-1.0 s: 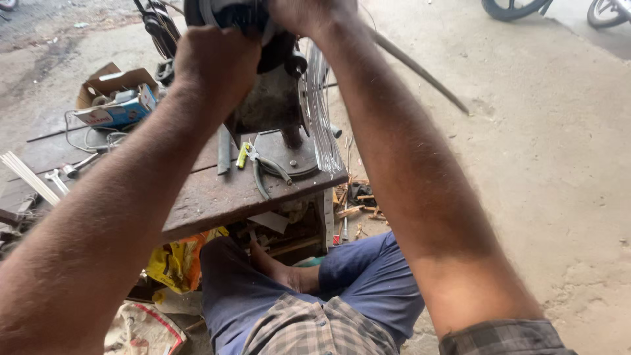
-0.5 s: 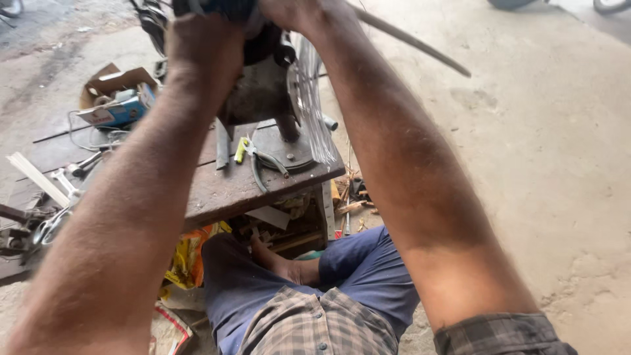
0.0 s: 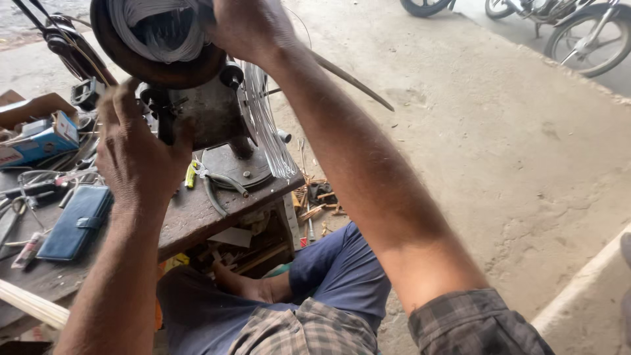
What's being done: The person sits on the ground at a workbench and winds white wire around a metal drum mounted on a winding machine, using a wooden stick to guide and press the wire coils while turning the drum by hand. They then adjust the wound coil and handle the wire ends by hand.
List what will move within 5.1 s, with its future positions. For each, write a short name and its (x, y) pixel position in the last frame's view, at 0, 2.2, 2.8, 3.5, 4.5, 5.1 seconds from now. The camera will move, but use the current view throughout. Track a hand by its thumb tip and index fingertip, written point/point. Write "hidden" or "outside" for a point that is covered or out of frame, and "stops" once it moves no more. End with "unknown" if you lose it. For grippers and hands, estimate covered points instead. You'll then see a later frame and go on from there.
metal drum with wire windings: (160, 35) (243, 45) (243, 45) (243, 45) (237, 44) (177, 22)
wooden stick: (347, 77) hidden hidden (204, 138) (349, 217) (83, 158)
white wire coil with loose ends: (158, 28) (261, 158) (236, 71) (200, 72) (216, 69) (207, 75)
left hand: (185, 119)/(130, 78) (111, 118)/(77, 74) (120, 148)/(71, 99) (219, 211)/(214, 187) (127, 75)/outside (224, 178)/(187, 126)
right hand: (182, 11)/(196, 0) (246, 165)/(250, 131) (206, 192)/(208, 180) (223, 151)/(194, 121) (486, 352)/(475, 315) unknown

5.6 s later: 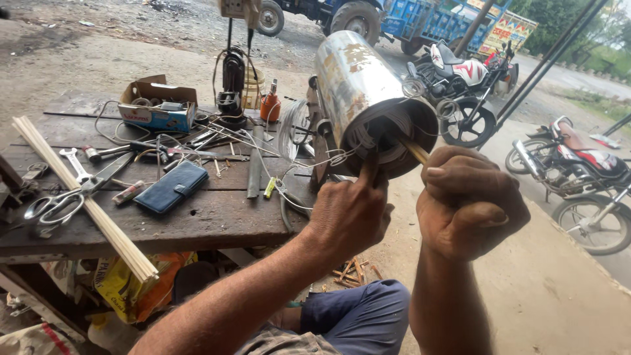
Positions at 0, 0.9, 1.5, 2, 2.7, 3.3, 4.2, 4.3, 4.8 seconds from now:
metal drum with wire windings: (373, 102) (373, 102) (373, 102) (373, 102) (384, 132) (387, 134) (393, 136) (395, 132) (387, 136)
wooden stick: (416, 151) (425, 175) (429, 187) (513, 241) (479, 219) (475, 199) (494, 178) (492, 175) (496, 171)
white wire coil with loose ends: (380, 138) (383, 134) (383, 134) (383, 134) (386, 140) (381, 153) (372, 176) (370, 174) (383, 152)
left hand: (387, 210)/(373, 179) (437, 125)/(449, 126) (516, 268)/(520, 250) (372, 141)/(378, 133) (413, 112)/(431, 101) unknown
right hand: (501, 213)/(451, 168) (472, 147)/(454, 161) (541, 276)/(527, 288) (602, 329)/outside (577, 351)/(582, 328) (621, 302)/(563, 252) outside/(570, 193) outside/(571, 183) outside/(600, 184)

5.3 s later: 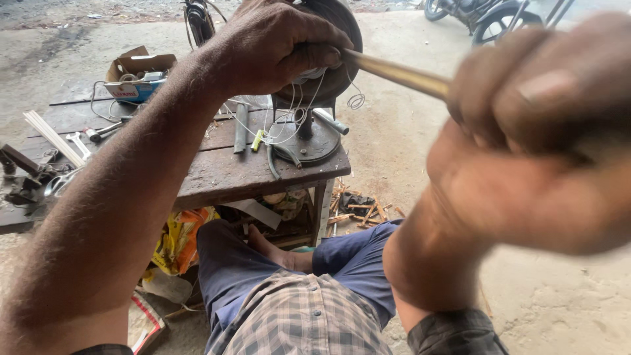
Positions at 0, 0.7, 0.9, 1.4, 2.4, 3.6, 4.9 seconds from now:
metal drum with wire windings: (320, 47) (321, 53) (320, 43) (320, 48) (319, 40) (317, 26) (323, 32)
wooden stick: (402, 76) (399, 51) (392, 59) (375, 59) (391, 70) (352, 124) (363, 107)
white wire coil with loose ends: (311, 71) (315, 70) (314, 66) (317, 68) (317, 68) (323, 35) (320, 48)
left hand: (337, 57)/(346, 47) (338, 53)/(340, 44) (334, 49)/(339, 40) (335, 53)/(337, 47) (338, 55)/(345, 45) (329, 85)/(333, 78) (331, 44)/(336, 73)
right hand: outside/(609, 47) (580, 47)/outside (603, 77)/outside (549, 67)/outside (612, 126)/(584, 73) (554, 283)/(498, 222) (557, 206)/(515, 152)

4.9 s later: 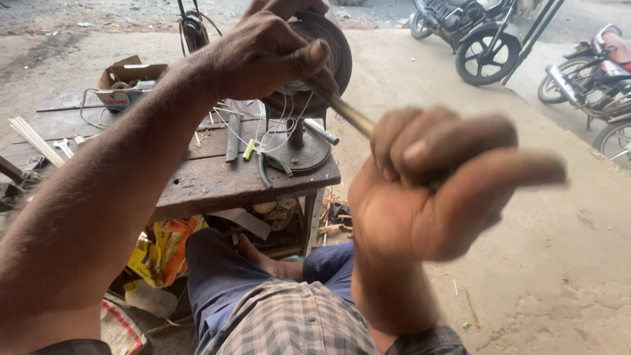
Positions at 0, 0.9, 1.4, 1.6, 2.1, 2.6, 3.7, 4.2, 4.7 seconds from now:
metal drum with wire windings: (314, 47) (310, 42) (314, 51) (313, 53) (314, 59) (312, 57) (295, 37) stops
wooden stick: (350, 113) (397, 105) (404, 93) (405, 93) (412, 67) (412, 67) hidden (312, 197) (200, 157)
white wire coil with loose ends: (311, 61) (312, 46) (313, 44) (314, 44) (311, 40) hidden (302, 54) (307, 61) (307, 61)
left hand: (321, 57)/(326, 84) (326, 71)/(324, 76) (329, 66)/(312, 81) (329, 68)/(314, 81) (335, 72)/(326, 67) (335, 73)/(322, 77) (255, 158)/(249, 146) (223, 243)/(224, 236) (256, 279)/(255, 276)
right hand: (521, 202)/(482, 153) outside/(527, 144) outside/(544, 119) outside/(540, 120) (624, 62)/(549, 69) (617, 71)/(548, 76) unknown

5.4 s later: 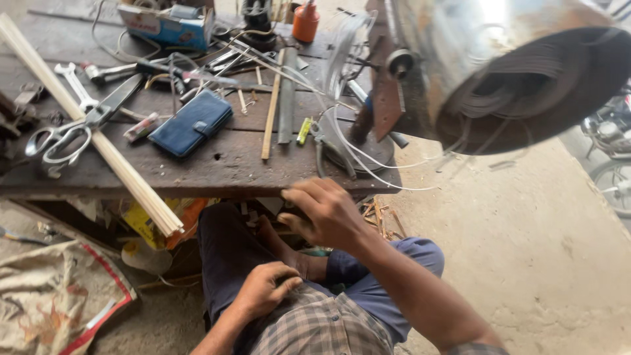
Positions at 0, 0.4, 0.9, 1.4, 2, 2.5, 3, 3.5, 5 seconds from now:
white wire coil with loose ends: (518, 84) (518, 84) (506, 55) hidden hidden (515, 88) (501, 85) (497, 81) (512, 86)
left hand: (301, 279)/(299, 276) (393, 224)/(380, 207) (503, 144)/(539, 72) (464, 119)/(478, 113) (481, 116)/(534, 69) (410, 172)/(405, 141) (395, 163)/(395, 155) (415, 160)/(419, 143) (425, 87)/(416, 63)
right hand: (286, 217)/(292, 195) (479, 172)/(516, 140) (454, 147)/(486, 110) (425, 130)/(440, 102) (436, 134)/(443, 105) (528, 174)/(547, 159) (443, 179)/(459, 161) (429, 171)/(457, 150) (388, 171)/(400, 150)

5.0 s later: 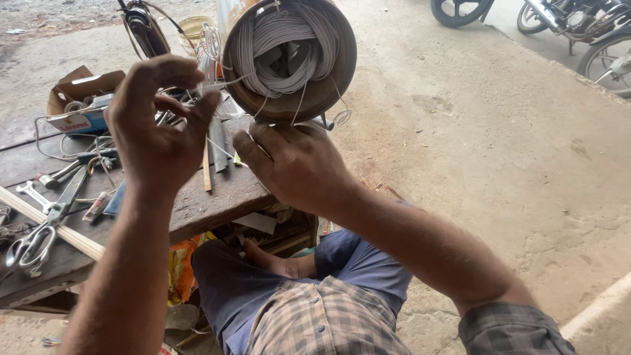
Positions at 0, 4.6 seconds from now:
metal drum with wire windings: (288, 57) (271, 62)
white wire coil with loose ends: (288, 51) (266, 58)
left hand: (213, 84)/(192, 71) (248, 84)/(203, 41)
right hand: (245, 158)/(243, 137) (285, 97)/(282, 68)

